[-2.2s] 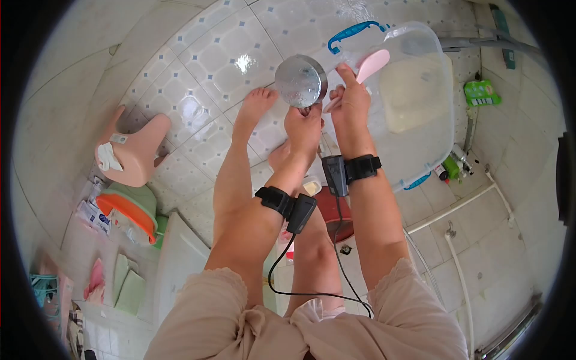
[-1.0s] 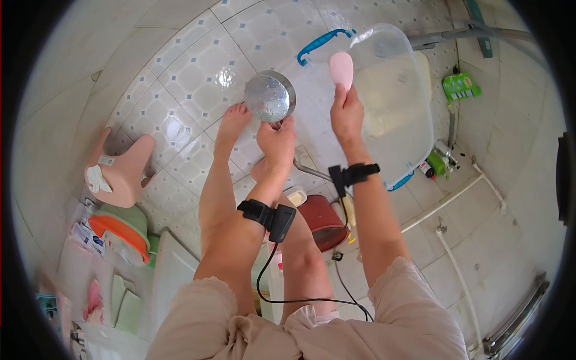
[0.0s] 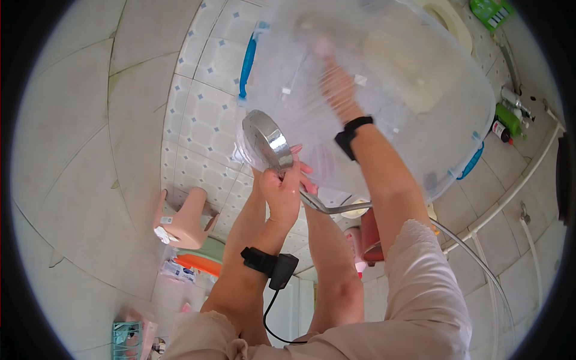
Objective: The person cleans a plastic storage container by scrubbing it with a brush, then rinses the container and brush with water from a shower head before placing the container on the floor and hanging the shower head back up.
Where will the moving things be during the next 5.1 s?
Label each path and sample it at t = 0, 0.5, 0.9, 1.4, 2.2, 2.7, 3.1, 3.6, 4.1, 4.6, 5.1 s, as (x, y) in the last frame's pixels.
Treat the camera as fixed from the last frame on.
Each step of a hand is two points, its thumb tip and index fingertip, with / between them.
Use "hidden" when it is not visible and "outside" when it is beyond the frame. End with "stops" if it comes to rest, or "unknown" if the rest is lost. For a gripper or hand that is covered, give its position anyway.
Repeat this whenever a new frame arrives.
clear plastic storage box with blue handles: (364, 99) (364, 99) (364, 99) (397, 90) (451, 46) (425, 60) (479, 120) (434, 172) (395, 194) (394, 190) (386, 187)
chrome shower head: (267, 142) (278, 143) (341, 158) (489, 283) hidden hidden hidden hidden hidden hidden hidden
pink scrub brush: (322, 49) (381, 122) (385, 189) (467, 312) hidden hidden hidden hidden hidden hidden hidden
left hand: (296, 156)/(301, 148) (315, 173)/(313, 171) (321, 207)/(322, 191) (278, 161)/(264, 162) (485, 290)/(494, 259) (461, 284)/(474, 252) (458, 344)/(473, 330) (419, 328)/(433, 312) (387, 324)/(389, 313) (388, 320)/(386, 311) (388, 322)/(391, 311)
right hand: (327, 72)/(328, 56) (384, 150)/(383, 153) (362, 222)/(357, 205) (453, 319)/(447, 302) unknown

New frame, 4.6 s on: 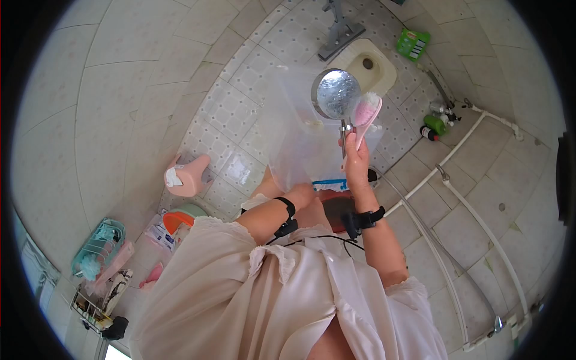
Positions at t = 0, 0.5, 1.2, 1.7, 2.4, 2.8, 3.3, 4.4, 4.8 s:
clear plastic storage box with blue handles: (315, 130) (311, 127) (326, 127) (327, 129) (326, 131) (329, 128) (330, 127) (309, 115) (323, 107)
chrome shower head: (337, 94) (344, 118) (330, 95) (325, 103) (334, 102) (335, 100) (334, 101) (377, 80) (383, 85)
pink scrub brush: (364, 117) (369, 140) (359, 113) (359, 116) (365, 120) (366, 117) (368, 115) (392, 113) (395, 119)
left hand: (313, 197)/(313, 196) (313, 195)/(316, 193) (311, 126)/(315, 111) (318, 127)/(313, 111) (317, 115)/(310, 110) (318, 116)/(310, 115) (325, 115)/(319, 110) (306, 68)/(299, 57) (319, 95)/(314, 80)
right hand: (353, 132)/(345, 129) (356, 153)/(348, 152) (346, 125)/(341, 127) (352, 127)/(343, 130) (357, 129)/(347, 128) (358, 127)/(346, 126) (360, 126)/(350, 130) (377, 109)/(364, 109) (379, 112)/(370, 112)

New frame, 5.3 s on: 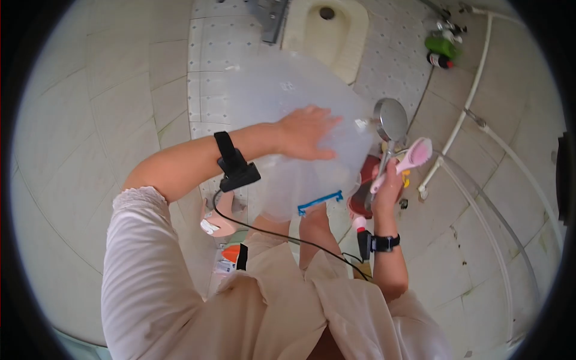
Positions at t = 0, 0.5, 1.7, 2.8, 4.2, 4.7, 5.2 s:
clear plastic storage box with blue handles: (297, 126) (304, 109) (286, 111) (232, 148) (324, 208) (292, 195) (236, 157)
chrome shower head: (390, 121) (391, 123) (378, 128) (281, 173) (280, 174) (329, 175) (228, 140)
pink scrub brush: (410, 159) (413, 165) (401, 164) (341, 185) (349, 211) (339, 175) (301, 144)
left hand: (329, 151)/(338, 120) (361, 151)/(370, 136) (336, 134)/(331, 131) (238, 204)/(259, 194) (294, 198)/(292, 188) (331, 202)/(323, 197) (249, 157)/(240, 157)
right hand: (393, 159)/(383, 160) (396, 167)/(382, 166) (385, 170)/(373, 173) (323, 210)/(313, 201) (334, 225)/(330, 216) (327, 191)/(319, 192) (300, 162)/(302, 147)

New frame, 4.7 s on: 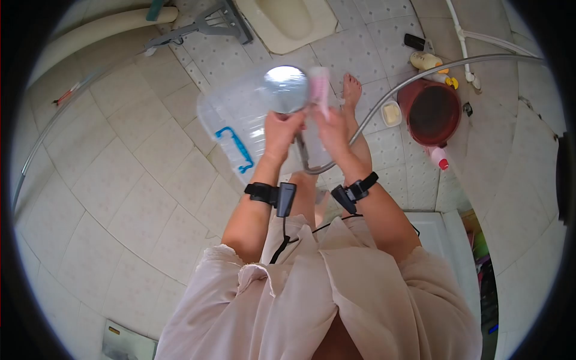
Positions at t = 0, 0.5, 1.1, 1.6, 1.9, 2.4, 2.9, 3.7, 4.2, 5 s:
clear plastic storage box with blue handles: (261, 124) (232, 125) (226, 124) (228, 119) (230, 124) (210, 124) (214, 136) (206, 139) (202, 128) (232, 114)
chrome shower head: (286, 90) (217, 116) (213, 115) (212, 117) (211, 116) (197, 157) (203, 172) (198, 167) (211, 134) (233, 145)
pink scrub brush: (320, 90) (271, 86) (247, 91) (278, 108) (266, 105) (219, 121) (206, 150) (223, 142) (184, 112) (247, 134)
left hand: (306, 113)/(302, 115) (239, 120)/(236, 124) (232, 122)/(231, 124) (229, 122)/(229, 124) (228, 123)/(229, 126) (212, 146)/(214, 146) (210, 169)/(214, 167) (205, 163)/(208, 159) (224, 134)/(228, 126) (248, 136)/(248, 134)
right hand: (315, 110)/(315, 117) (277, 99)/(277, 88) (252, 93)/(247, 90) (279, 111)/(276, 108) (268, 106)/(261, 102) (238, 129)/(221, 123) (219, 152)/(204, 155) (237, 142)/(220, 141) (190, 115)/(186, 104) (261, 131)/(251, 126)

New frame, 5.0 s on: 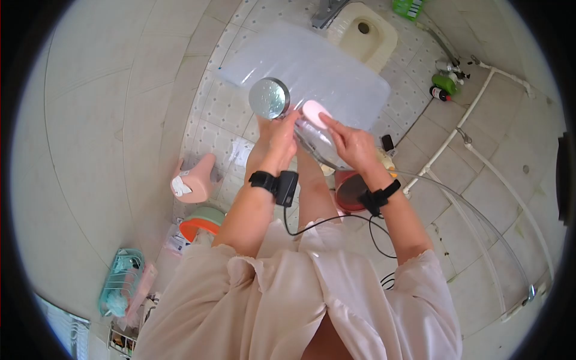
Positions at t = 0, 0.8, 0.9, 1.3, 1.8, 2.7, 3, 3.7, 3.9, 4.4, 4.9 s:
clear plastic storage box with blue handles: (311, 81) (294, 88) (294, 84) (320, 36) (354, 68) (343, 71) (337, 67) (347, 72) (345, 73) (350, 83) (351, 87)
chrome shower head: (269, 98) (336, 111) (341, 106) (247, 47) (305, 57) (289, 67) (283, 57) (292, 66) (292, 62) (301, 74) (303, 82)
pink scrub brush: (316, 114) (280, 17) (292, 4) (359, 80) (349, 122) (330, 61) (322, 60) (334, 124) (334, 122) (343, 114) (335, 133)
left hand: (301, 111)/(294, 106) (348, 133)/(343, 129) (348, 131)/(343, 126) (272, 50)/(280, 51) (330, 78)/(325, 75) (310, 90)/(307, 86) (307, 80)/(304, 75) (316, 82)/(313, 83) (315, 79)/(313, 80) (324, 94)/(320, 95) (324, 103)/(319, 102)
right hand: (336, 129)/(329, 115) (278, 41)/(282, 15) (295, 35)/(295, 5) (348, 105)/(355, 93) (346, 139)/(352, 129) (341, 79)/(330, 64) (336, 79)/(328, 64) (337, 144)/(337, 127) (332, 144)/(336, 127) (333, 127)/(340, 119) (319, 147)/(336, 136)

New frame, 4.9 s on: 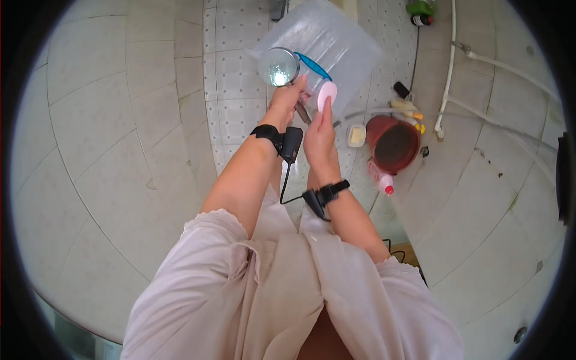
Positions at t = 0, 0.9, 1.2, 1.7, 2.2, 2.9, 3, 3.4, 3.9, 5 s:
clear plastic storage box with blue handles: (320, 49) (321, 62) (325, 66) (324, 60) (328, 54) (312, 43) (312, 43) (308, 47) (342, 82) (348, 74)
chrome shower head: (278, 67) (281, 78) (284, 81) (286, 93) (348, 124) (215, 101) (212, 104) (207, 94) (251, 73) (244, 66)
pink scrub brush: (327, 95) (334, 111) (334, 112) (381, 112) (348, 73) (262, 57) (244, 58) (289, 42) (332, 119) (357, 122)
left hand: (305, 75)/(303, 77) (309, 83)/(308, 83) (310, 85)/(309, 86) (314, 107)/(315, 107) (351, 156)/(352, 146) (245, 114)/(253, 113) (239, 117)/(248, 117) (228, 114)/(235, 116) (261, 109)/(269, 109) (261, 95)/(268, 97)
right hand: (317, 114)/(330, 98) (322, 125)/(338, 110) (321, 129)/(337, 112) (374, 120)/(383, 112) (341, 97)/(337, 87) (269, 69)/(278, 60) (254, 69)/(261, 58) (299, 57)/(303, 52) (351, 131)/(345, 123) (377, 118)/(371, 115)

